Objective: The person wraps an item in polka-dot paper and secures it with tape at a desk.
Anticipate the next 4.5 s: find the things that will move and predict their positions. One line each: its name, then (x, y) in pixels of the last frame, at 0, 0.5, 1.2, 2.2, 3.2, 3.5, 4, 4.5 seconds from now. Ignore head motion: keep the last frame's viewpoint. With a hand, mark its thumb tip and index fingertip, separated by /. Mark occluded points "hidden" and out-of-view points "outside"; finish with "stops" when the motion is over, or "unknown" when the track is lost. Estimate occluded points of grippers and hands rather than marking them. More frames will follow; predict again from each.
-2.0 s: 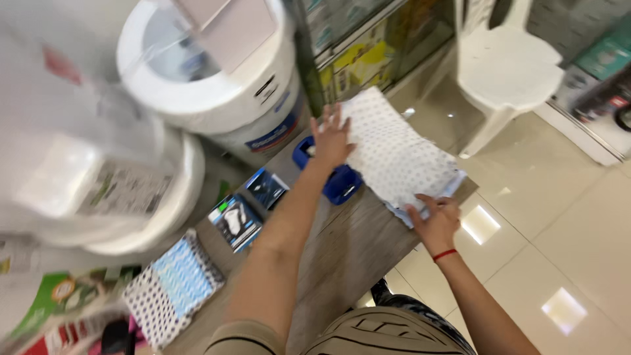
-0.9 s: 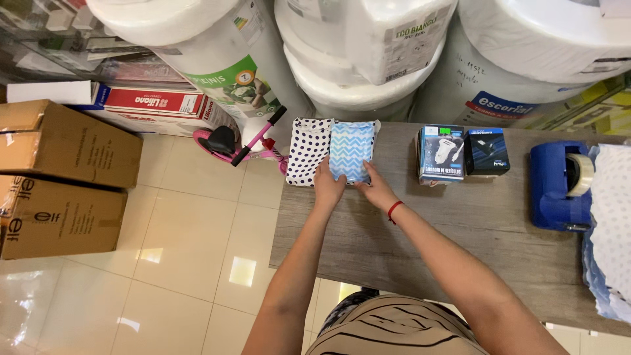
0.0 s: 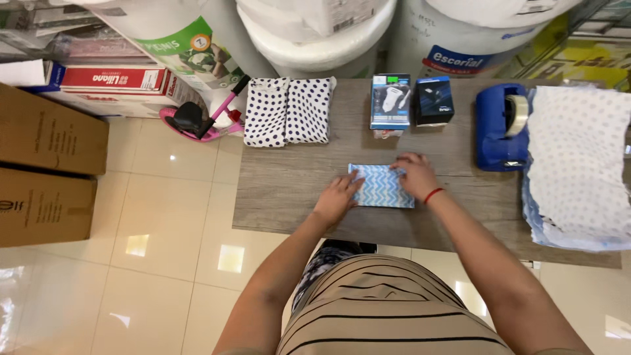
blue chevron wrapping paper: (382, 186) (382, 184) (378, 185) (382, 187) (383, 187) (379, 189) (406, 190) (409, 191)
left hand: (355, 203)/(363, 179) (343, 198)/(357, 170) (349, 202)/(352, 182) (406, 206)/(408, 181) (392, 200)/(397, 186) (388, 204)/(383, 181) (387, 201)/(393, 194) (391, 176)/(398, 172)
right hand: (399, 177)/(393, 166) (390, 202)/(372, 193) (381, 208)/(371, 193) (418, 191)/(412, 178) (419, 196)/(425, 192) (417, 198)/(417, 195) (397, 213)/(409, 178) (407, 217)/(405, 177)

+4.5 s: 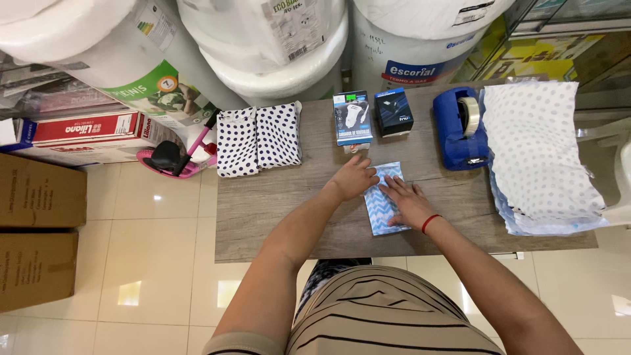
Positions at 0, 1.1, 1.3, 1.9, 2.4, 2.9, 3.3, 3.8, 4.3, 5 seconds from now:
yellow earphone packet: hidden hidden hidden hidden (415, 198) (408, 197) (399, 204) (387, 201) (295, 131) (321, 131)
left hand: (367, 187)/(372, 182) (368, 205)/(360, 201) (365, 211)/(363, 180) (370, 230)/(359, 175) (349, 231)/(345, 175) (345, 234)/(342, 183) (384, 214)/(382, 195) (377, 205)/(376, 195) (277, 131)/(274, 117) (311, 131)/(305, 121)
right hand: (387, 224)/(379, 186) (388, 225)/(380, 187) (376, 218)/(380, 187) (370, 206)/(381, 178) (424, 197)/(433, 176) (386, 214)/(410, 186) (397, 199)/(407, 180) (395, 201)/(404, 184) (392, 208)/(400, 190) (391, 212)/(399, 191)

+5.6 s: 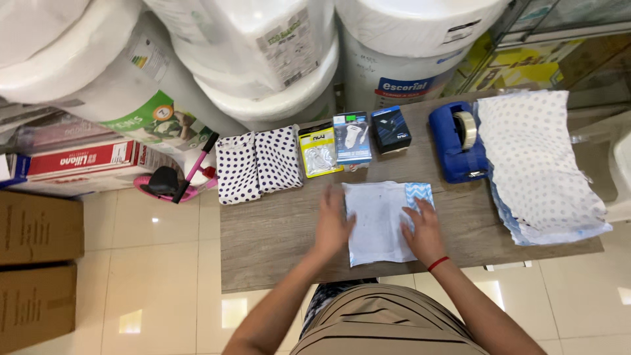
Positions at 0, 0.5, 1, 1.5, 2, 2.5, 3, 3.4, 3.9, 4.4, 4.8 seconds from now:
blue chevron wrapping paper: (388, 222) (413, 212) (578, 167) (571, 183) (524, 178) stops
polka-dot paper package wrapping: (279, 159) (279, 159) (279, 159) (279, 159) (279, 159) (287, 158) (311, 207) (322, 208) (341, 211) (350, 211) (360, 212)
left hand: (353, 214)/(344, 191) (372, 210)/(378, 206) (539, 132)/(565, 121) (526, 153)/(556, 127) (328, 188)/(330, 170) (283, 193)/(262, 173) (290, 228)/(268, 215) (291, 198)/(284, 199) (295, 220)/(302, 221) (325, 234)/(312, 222) (347, 257)/(322, 210)
right hand: (403, 223)/(403, 208) (447, 232)/(452, 217) (574, 214)/(597, 217) (544, 205)/(571, 204) (376, 193)/(376, 177) (288, 182)/(301, 168) (333, 211)/(344, 195) (334, 209)/(338, 214) (372, 203)/(373, 202) (376, 222)/(386, 213) (393, 217)/(392, 210)

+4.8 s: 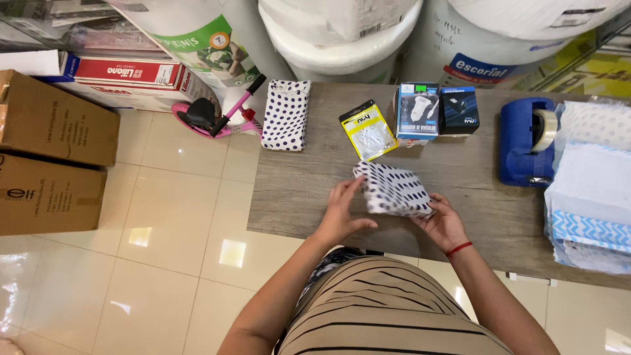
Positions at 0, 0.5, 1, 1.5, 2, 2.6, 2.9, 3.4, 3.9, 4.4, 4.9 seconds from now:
polka-dot paper package wrapping: (392, 189) (388, 192) (389, 174) (388, 176) (388, 176) (391, 173) (385, 175) (382, 176) (377, 179) (380, 180) (386, 175)
teal charger box: hidden hidden hidden hidden hidden (390, 178) (381, 176) (372, 174) (364, 179) (366, 180) (356, 170)
left hand: (377, 228)/(363, 176) (369, 191)/(370, 168) (390, 181)/(378, 153) (386, 167)/(381, 162) (385, 168)/(381, 164) (385, 192)/(386, 177) (390, 206)/(389, 187) (371, 181)/(366, 157) (353, 161)/(351, 151) (351, 172)/(355, 149) (389, 202)/(369, 177)
right hand: (429, 202)/(430, 195) (426, 195)/(417, 186) (389, 196)/(410, 186) (389, 196)/(409, 186) (392, 198)/(410, 187) (392, 198)/(413, 187) (393, 201)/(407, 187) (393, 202)/(403, 189) (390, 207)/(398, 190) (394, 209)/(400, 190) (389, 202)/(395, 185)

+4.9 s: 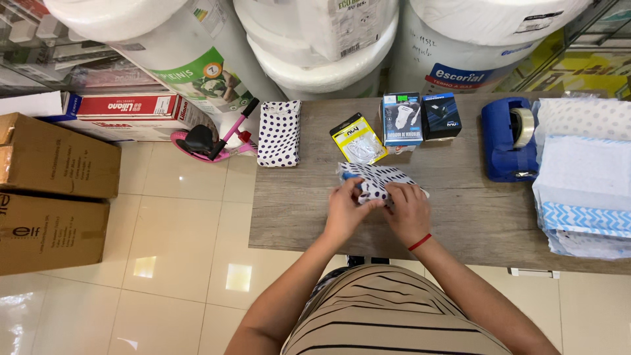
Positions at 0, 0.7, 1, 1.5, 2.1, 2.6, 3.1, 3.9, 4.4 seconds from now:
polka-dot paper package wrapping: (382, 182) (390, 191) (403, 187) (413, 175) (414, 175) (415, 181) (414, 174) (419, 176) (423, 176)
left hand: (383, 205)/(362, 184) (360, 202)/(355, 210) (377, 221)/(372, 219) (395, 177)/(387, 152) (402, 181)/(399, 159) (403, 183)/(396, 175) (407, 176)/(404, 175) (422, 179)/(423, 164) (429, 186)/(427, 187)
right hand: (384, 206)/(387, 189) (406, 206)/(402, 213) (406, 192)/(422, 194) (421, 197)/(433, 175) (422, 202)/(430, 178) (422, 206)/(428, 181) (420, 200)/(432, 179) stops

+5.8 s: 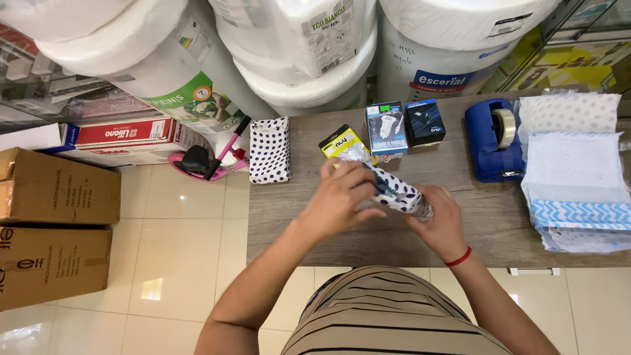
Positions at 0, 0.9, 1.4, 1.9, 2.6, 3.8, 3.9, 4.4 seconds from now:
polka-dot paper package wrapping: (395, 190) (403, 179) (410, 184) (401, 191) (391, 186) (418, 221) (418, 218) (442, 211)
teal charger box: (380, 184) (382, 168) (392, 181) (391, 176) hidden hidden hidden (414, 209)
left hand: (386, 215)/(374, 197) (408, 208)/(392, 188) (400, 226)/(393, 162) (384, 195)/(389, 189) (392, 194)/(386, 188) (424, 205)/(426, 204) (432, 200)/(433, 200) (393, 198)/(397, 200)
right hand: (407, 213)/(411, 189) (399, 204)/(421, 179) (413, 207)/(420, 182) (405, 208)/(414, 182) (395, 210)/(406, 186) (422, 221)/(437, 198) (445, 209)/(441, 199) (428, 206)/(443, 195)

